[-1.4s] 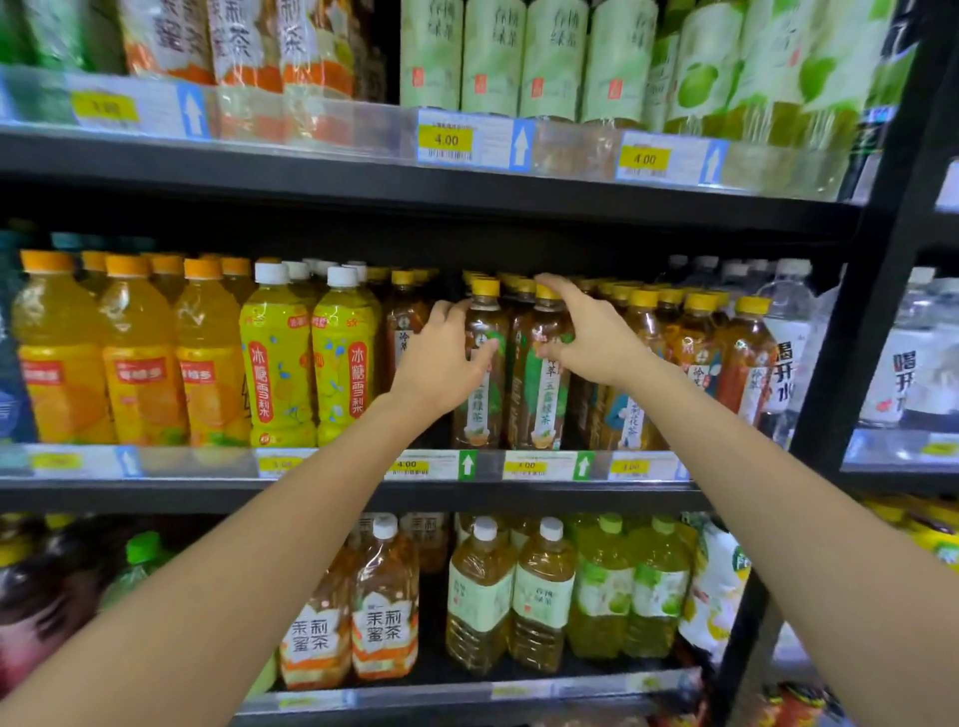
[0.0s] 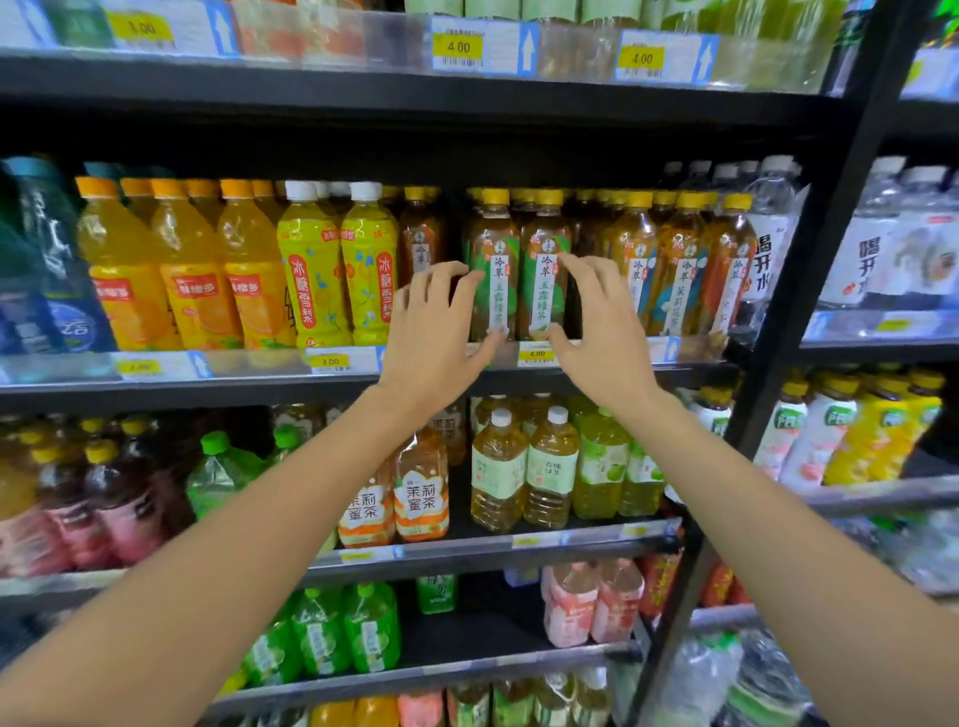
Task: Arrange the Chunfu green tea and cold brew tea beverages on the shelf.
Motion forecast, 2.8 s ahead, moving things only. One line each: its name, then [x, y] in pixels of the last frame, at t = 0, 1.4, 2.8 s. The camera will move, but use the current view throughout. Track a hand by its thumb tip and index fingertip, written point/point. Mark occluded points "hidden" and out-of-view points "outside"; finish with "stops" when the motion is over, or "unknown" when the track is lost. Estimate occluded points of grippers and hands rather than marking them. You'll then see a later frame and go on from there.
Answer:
left hand: [495, 329]/[473, 273] [517, 456]/[482, 412] [505, 461]/[492, 402]
right hand: [552, 320]/[564, 254] [556, 458]/[566, 416] [553, 460]/[554, 399]

